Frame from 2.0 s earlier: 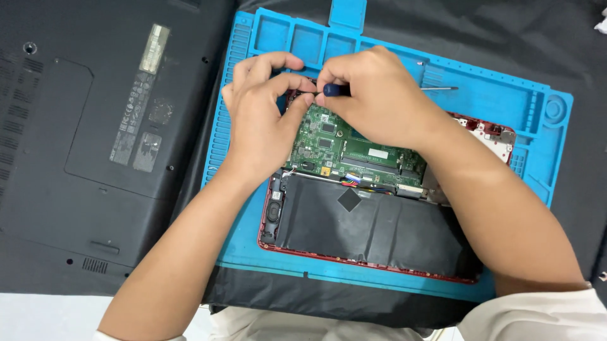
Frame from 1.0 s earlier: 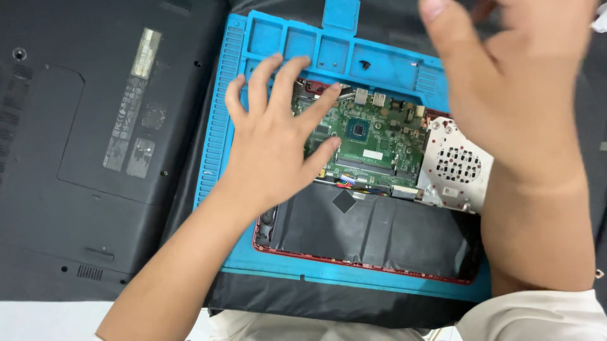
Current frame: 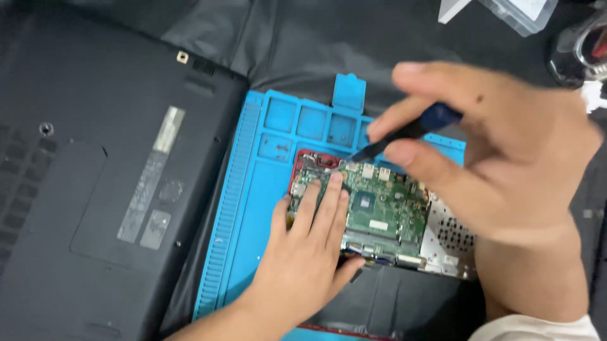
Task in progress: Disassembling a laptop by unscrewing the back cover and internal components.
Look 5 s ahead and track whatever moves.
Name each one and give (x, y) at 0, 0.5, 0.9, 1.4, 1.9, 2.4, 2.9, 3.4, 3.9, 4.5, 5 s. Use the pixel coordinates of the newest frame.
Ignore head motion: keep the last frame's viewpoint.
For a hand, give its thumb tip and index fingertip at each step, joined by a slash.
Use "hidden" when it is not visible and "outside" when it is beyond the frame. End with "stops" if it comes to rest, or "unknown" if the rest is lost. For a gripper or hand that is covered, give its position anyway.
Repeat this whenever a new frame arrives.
blue and black precision screwdriver: (403, 135) (419, 146) (422, 156) (434, 147) (426, 130) (426, 143) (414, 157) (403, 160) (393, 159) (439, 144) (427, 132)
right hand: (390, 133)/(413, 63) (392, 146)/(410, 90) (395, 158)/(395, 99) (411, 146)/(420, 95) (413, 131)/(423, 69) (411, 144)/(417, 74) (393, 148)/(413, 114) (378, 169)/(383, 124) (410, 135)/(419, 88) (399, 145)/(447, 61) (420, 130)/(465, 56)

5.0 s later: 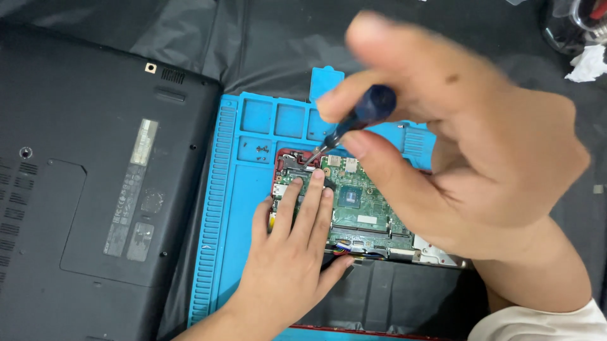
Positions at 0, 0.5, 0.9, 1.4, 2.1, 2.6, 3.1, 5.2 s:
blue and black precision screwdriver: (351, 123) (339, 145) (337, 143) (321, 158) (323, 146) hidden hidden hidden
left hand: (349, 260)/(322, 191) (348, 259)/(322, 191) (347, 259)/(321, 191) (346, 259)/(320, 190) (347, 260)/(320, 191) (334, 245)/(317, 200) (297, 199)/(294, 191) (307, 217)/(275, 168)
right hand: (348, 121)/(369, 40) (363, 131)/(356, 72) (322, 164)/(317, 102) (326, 163)/(332, 113) (335, 148)/(327, 100) unknown

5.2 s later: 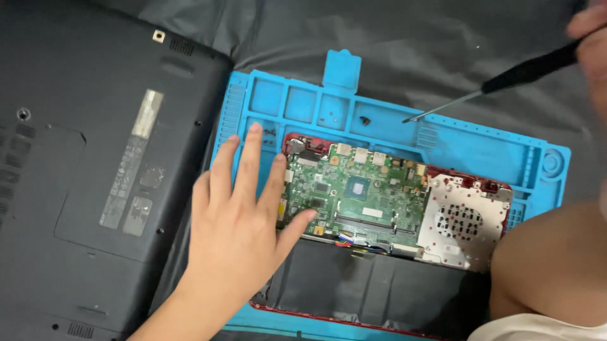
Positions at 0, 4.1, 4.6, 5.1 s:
left hand: (309, 213)/(278, 157) (285, 221)/(272, 159) (286, 222)/(273, 160) (279, 221)/(269, 162)

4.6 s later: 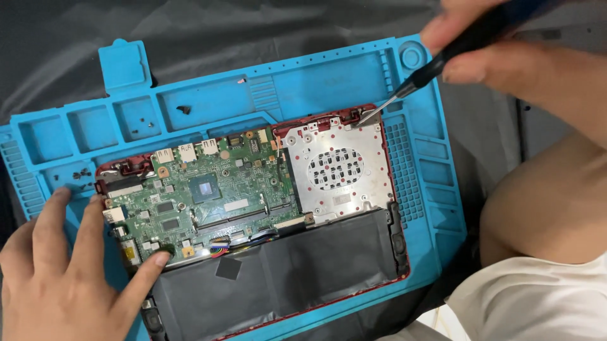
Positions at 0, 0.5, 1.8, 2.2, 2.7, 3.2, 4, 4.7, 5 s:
blue and black precision screwdriver: hidden (419, 99) (494, 53) (524, 71) (512, 89) (527, 60) (509, 57) (507, 60) (493, 55)

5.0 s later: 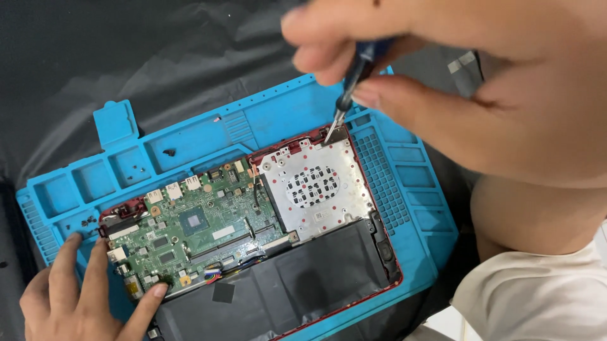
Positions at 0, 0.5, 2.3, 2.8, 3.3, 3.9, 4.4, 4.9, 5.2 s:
blue and black precision screwdriver: (357, 74) (364, 64) hidden (340, 99) (356, 90) (355, 99) (377, 127) (377, 98) (367, 100)
left hand: (158, 287)/(98, 248) (152, 285)/(89, 249) (56, 204)/(44, 202) (313, 322)/(306, 250) (315, 301)/(306, 232) (316, 299)/(306, 231) stops
right hand: (368, 88)/(330, 45) (405, 47)/(367, 48) unknown

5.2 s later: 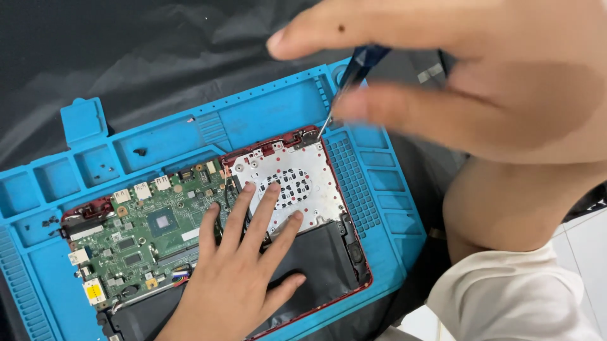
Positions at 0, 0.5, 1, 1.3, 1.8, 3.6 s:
blue and black precision screwdriver: (355, 74) (348, 95) (350, 76) (359, 71) (364, 65) (347, 70)
right hand: (349, 112)/(303, 37) (361, 92)/(338, 36) (368, 57)/(369, 14) (376, 49)/(389, 26) (379, 49)/(364, 38) (348, 83)/(316, 34)

